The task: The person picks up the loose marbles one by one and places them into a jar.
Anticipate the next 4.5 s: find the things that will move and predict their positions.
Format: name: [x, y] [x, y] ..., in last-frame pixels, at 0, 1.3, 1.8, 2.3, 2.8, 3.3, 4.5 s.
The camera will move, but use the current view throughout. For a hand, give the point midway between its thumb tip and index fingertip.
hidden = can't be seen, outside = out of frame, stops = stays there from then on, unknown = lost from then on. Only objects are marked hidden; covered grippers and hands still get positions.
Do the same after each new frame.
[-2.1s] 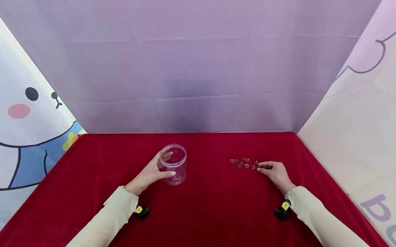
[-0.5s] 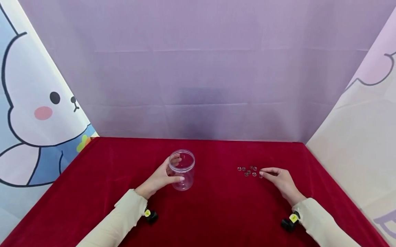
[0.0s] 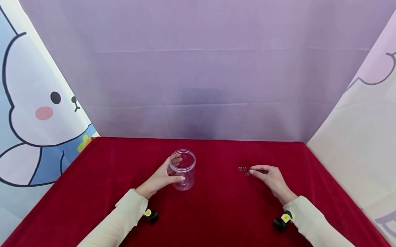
clear glass marble: [251, 169] [231, 164] [221, 163] [216, 161] [213, 158] [205, 156] [195, 154]
right hand: [249, 170] [229, 166] [220, 165] [214, 163] [211, 160] [204, 157] [193, 155]

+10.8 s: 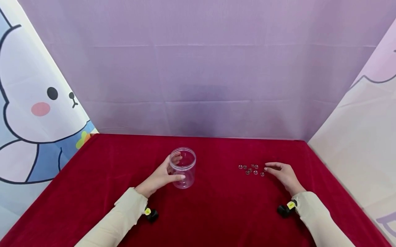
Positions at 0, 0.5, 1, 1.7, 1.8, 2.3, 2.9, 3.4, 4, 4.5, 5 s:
clear glass marble: [265, 170] [265, 170] [265, 170] [265, 170] [265, 170] [265, 169] [265, 168] [266, 168] [267, 167] [263, 165] [257, 164]
right hand: [264, 167] [263, 168] [263, 169] [264, 170] [263, 170] [263, 169] [263, 169] [263, 169] [265, 168] [262, 166] [256, 166]

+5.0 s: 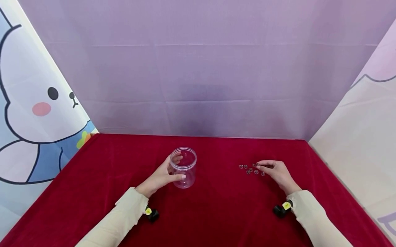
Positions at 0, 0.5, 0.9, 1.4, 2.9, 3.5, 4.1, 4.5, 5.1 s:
clear glass marble: [257, 164] [252, 164] [246, 164] [240, 163] [223, 157] [217, 157] [209, 156] [205, 154] [200, 152]
right hand: [256, 166] [251, 165] [245, 166] [238, 164] [222, 159] [215, 158] [207, 157] [203, 155] [198, 153]

